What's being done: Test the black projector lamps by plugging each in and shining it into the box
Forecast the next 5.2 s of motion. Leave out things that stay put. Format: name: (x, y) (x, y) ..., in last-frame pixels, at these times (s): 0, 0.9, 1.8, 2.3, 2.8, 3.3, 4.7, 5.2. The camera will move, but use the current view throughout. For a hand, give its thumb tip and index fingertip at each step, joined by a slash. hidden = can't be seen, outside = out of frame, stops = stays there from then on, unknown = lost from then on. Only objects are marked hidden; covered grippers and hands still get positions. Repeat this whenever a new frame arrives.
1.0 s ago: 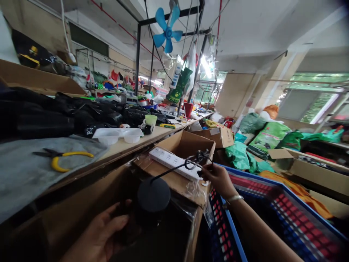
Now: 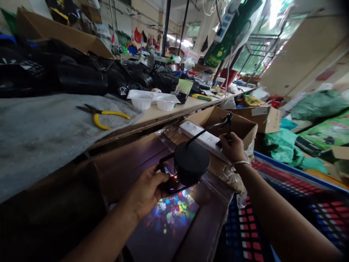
black projector lamp with cord: (189, 165) (195, 160) (189, 166) (189, 163) (192, 165) (192, 166) (195, 168) (196, 166)
left hand: (173, 176)/(171, 168) (177, 174)/(175, 164) (167, 178)/(169, 168) (166, 176)/(165, 168) (167, 177)/(166, 168) stops

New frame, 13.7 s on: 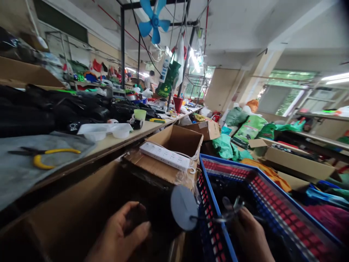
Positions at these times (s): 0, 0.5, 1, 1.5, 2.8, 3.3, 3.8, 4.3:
black projector lamp with cord: (172, 213) (144, 183) (148, 185) (150, 174) stops
left hand: (148, 213)/(145, 207) (127, 189)/(123, 192) (132, 191)/(130, 193) (130, 189)/(129, 186) stops
right hand: (227, 213)/(224, 217) (174, 148)/(174, 151) (174, 151)/(173, 154) (173, 153)/(171, 155) stops

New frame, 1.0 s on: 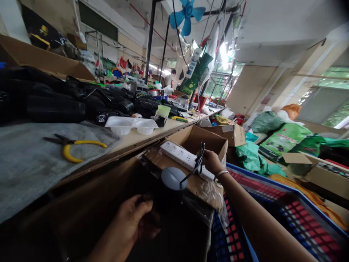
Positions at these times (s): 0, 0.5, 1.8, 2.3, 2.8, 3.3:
black projector lamp with cord: (170, 191) (173, 178) stops
left hand: (156, 198)/(152, 199) (154, 196)/(152, 191) stops

